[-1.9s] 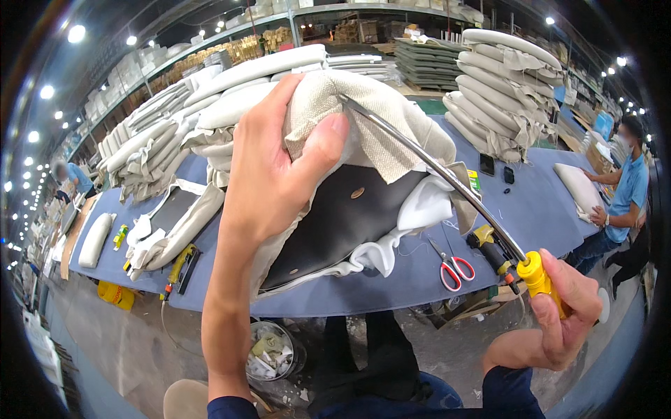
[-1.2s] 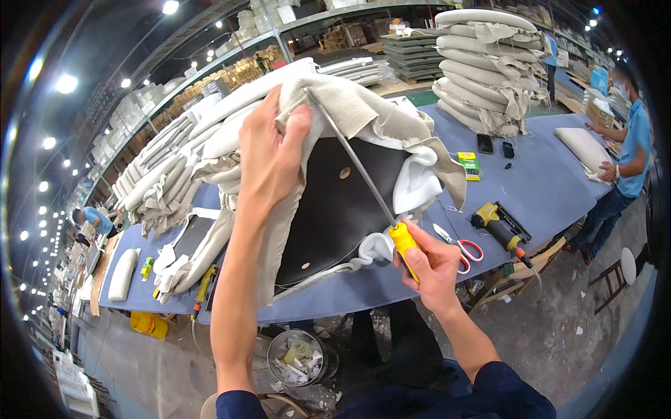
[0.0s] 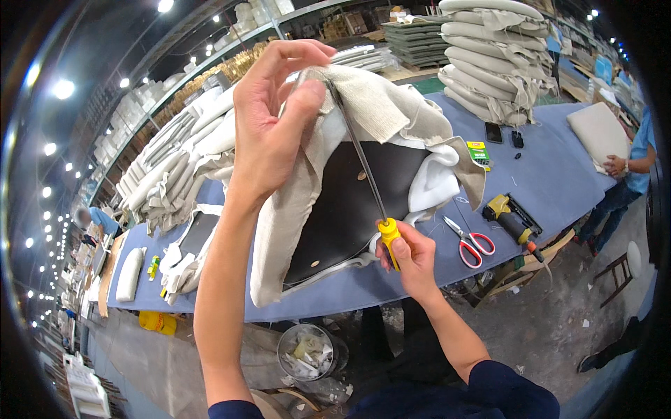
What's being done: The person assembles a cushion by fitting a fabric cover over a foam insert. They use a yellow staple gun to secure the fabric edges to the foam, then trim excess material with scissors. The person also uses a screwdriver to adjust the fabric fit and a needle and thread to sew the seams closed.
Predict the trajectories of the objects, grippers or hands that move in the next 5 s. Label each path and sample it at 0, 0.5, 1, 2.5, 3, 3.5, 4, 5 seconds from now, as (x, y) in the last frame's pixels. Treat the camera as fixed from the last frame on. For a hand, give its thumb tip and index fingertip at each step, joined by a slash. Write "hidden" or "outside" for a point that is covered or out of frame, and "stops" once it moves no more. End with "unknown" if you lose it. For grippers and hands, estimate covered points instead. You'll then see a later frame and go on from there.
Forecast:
beige fabric-covered cushion with black backing: (351, 183) (388, 190) (413, 187) hidden (303, 141) (321, 121) (355, 130) (360, 63)
long yellow-handled screwdriver: (374, 191) (395, 205) (408, 198) (464, 216) (442, 213) (432, 201) stops
left hand: (320, 85)/(329, 66) (354, 91)/(366, 69) (386, 83)/(392, 63) unknown
right hand: (395, 239)/(378, 224) (399, 258)/(390, 241) (407, 235)/(388, 241) (463, 226)/(467, 221) (441, 240)/(440, 223) (379, 97)/(382, 118) (365, 61)/(366, 72) (398, 80)/(392, 72)

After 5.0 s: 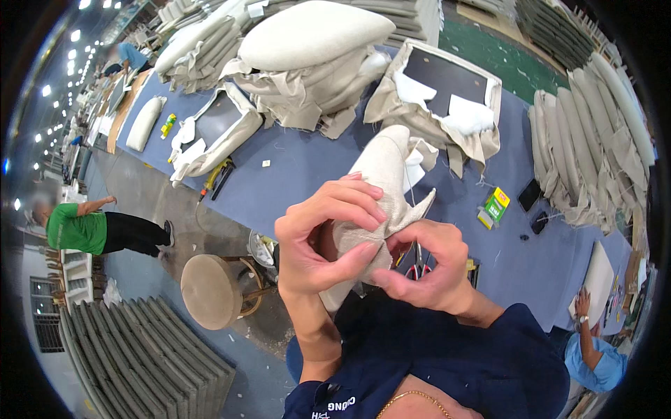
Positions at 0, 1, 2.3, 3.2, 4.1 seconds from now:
beige fabric-covered cushion with black backing: (372, 209) (349, 211) (362, 233) (343, 215) (376, 223)
left hand: (374, 243)/(375, 221) (349, 241)/(348, 220) (359, 257)/(375, 216) (362, 244)/(340, 246) (395, 244)/(350, 194)
right hand: (381, 263)/(391, 245) (360, 246)/(368, 238) (446, 215)/(414, 290) (372, 236)/(352, 211) (390, 262)/(378, 234)

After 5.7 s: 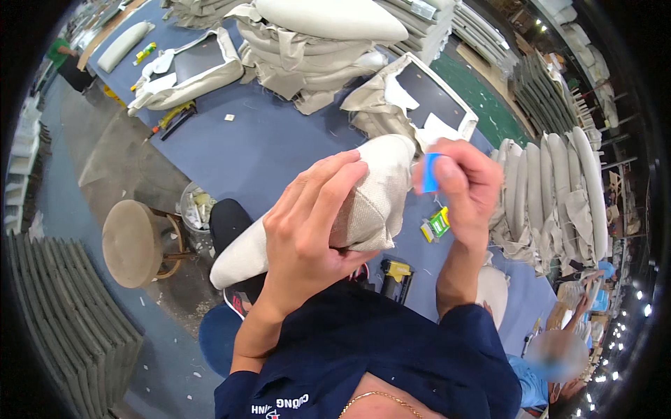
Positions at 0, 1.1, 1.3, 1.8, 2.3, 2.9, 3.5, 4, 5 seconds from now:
beige fabric-covered cushion with black backing: (341, 204) (327, 215) (294, 229) (278, 220) (272, 243) (292, 221) (356, 236) (353, 232) (316, 212)
yellow pneumatic staple gun: (396, 279) (396, 279) (396, 279) (396, 279) (396, 277) (414, 288) (443, 338) (402, 327) (411, 259)
small blue plastic piece: (430, 173) (403, 226) (431, 205) hidden hidden hidden hidden hidden hidden
left hand: (374, 227)/(363, 165) (388, 248)/(367, 188) (391, 256)/(371, 184) (370, 210)/(346, 133) (357, 242)/(338, 173) (341, 226)/(326, 158) (336, 256)/(332, 204) (325, 254)/(325, 206) (304, 249)/(264, 197)
right hand: (432, 159)/(425, 166) (382, 213)/(399, 214) (418, 196)/(419, 199) (398, 229)/(400, 231) (387, 275)/(413, 264) (403, 273)/(415, 270) (426, 306)/(410, 271) (386, 323)/(376, 279) (400, 272)/(413, 256)

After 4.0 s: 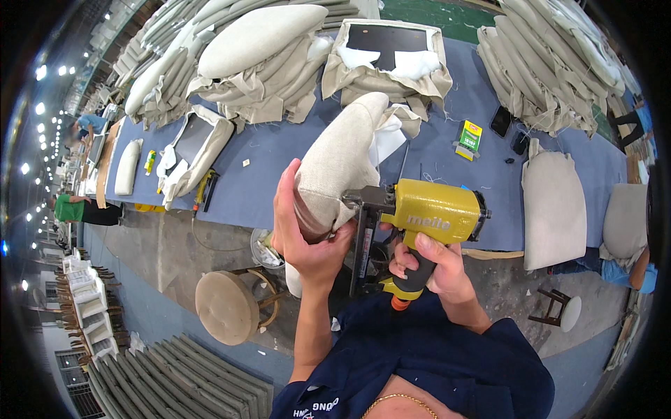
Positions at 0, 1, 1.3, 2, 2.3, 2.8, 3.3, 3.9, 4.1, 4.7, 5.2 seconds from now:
beige fabric-covered cushion with black backing: (335, 173) (324, 177) (323, 166) (333, 132) (325, 134) (314, 142) (316, 133) (308, 136) (309, 139) (323, 150) (295, 159)
yellow pneumatic staple gun: (419, 230) (447, 183) (452, 202) (442, 201) stops
left hand: (332, 205)/(291, 164) (327, 215)/(269, 190) (323, 199)/(268, 174) (331, 165)/(275, 144) (315, 170)/(265, 146) (309, 173)/(259, 156) (312, 135)/(268, 112) (273, 118)/(240, 109) (273, 126)/(238, 116) (293, 147)/(247, 133) (289, 150)/(246, 138)
right hand: (416, 239)/(392, 205) (451, 200)/(455, 179) (453, 209)/(458, 196) (525, 328)/(417, 306) (496, 342)/(390, 336) (375, 265)/(257, 242) (346, 63)/(331, 72) (382, 180)/(379, 176) (384, 156)/(382, 150) (371, 110)/(374, 106) (372, 117)/(365, 106)

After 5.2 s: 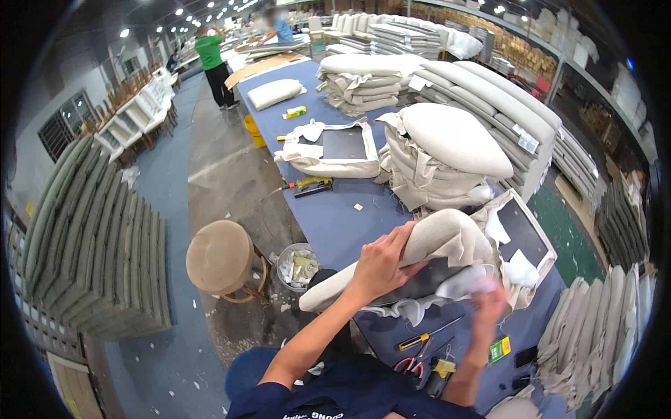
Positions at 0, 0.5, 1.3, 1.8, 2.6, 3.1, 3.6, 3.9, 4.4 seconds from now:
beige fabric-covered cushion with black backing: (419, 267) (406, 275) (406, 275) (406, 275) (406, 275) (405, 279) (413, 280) (415, 283) (419, 269)
tuft of white stuffing: (482, 285) (425, 191) (432, 179) (447, 178) (465, 176) (450, 182) (465, 179) (472, 181) (467, 246)
tuft of white stuffing: hidden hidden hidden (431, 199) (440, 212) (442, 250) (439, 248) (440, 256) hidden
left hand: (426, 262)/(416, 224) (442, 205)/(433, 175) (427, 179)/(433, 185) (434, 180)/(435, 205) (439, 209)/(451, 216) (432, 295)/(462, 266) (425, 286)/(463, 271) (429, 288)/(464, 277) (448, 232)/(453, 229)
right hand: (478, 291)/(481, 280) (439, 185)/(432, 186) (427, 177)/(423, 170) (452, 162)/(448, 187) (468, 165)/(463, 186) (445, 177)/(440, 180) (459, 176)/(452, 171) (477, 171)/(467, 171) (459, 250)/(469, 241)

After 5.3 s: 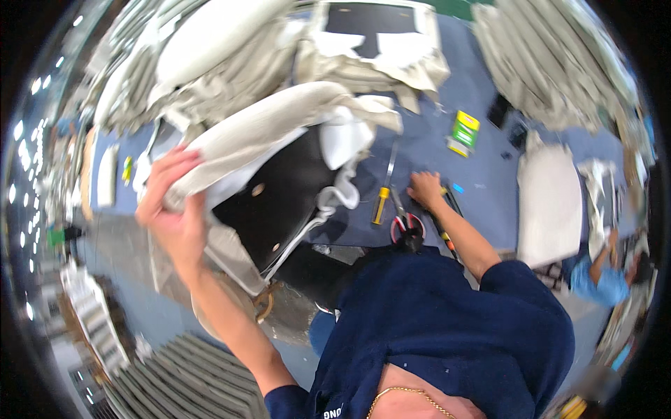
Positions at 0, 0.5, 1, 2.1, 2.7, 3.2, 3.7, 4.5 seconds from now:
beige fabric-covered cushion with black backing: (273, 183) (260, 189) (261, 195) (267, 196) (269, 202) (300, 208) (321, 236) (349, 239)
tuft of white stuffing: hidden hidden hidden hidden hidden (227, 204) (254, 229) (309, 250)
thin dark metal rod: (372, 160) (335, 141) (241, 170) (250, 181) hidden hidden hidden hidden
left hand: (205, 176)/(197, 159) (194, 157)/(192, 145) (197, 167)/(198, 158) (216, 187)/(208, 174) (241, 210)/(229, 193) (278, 278)/(262, 201) (335, 288)/(289, 223) (379, 300)/(338, 237)
right hand: (408, 189)/(416, 184) (351, 153)/(353, 151) (264, 173)/(276, 169) (273, 184)/(298, 188) (277, 186)/(286, 184) (324, 221)/(334, 218) (389, 244)/(375, 238) (410, 287)/(414, 263)

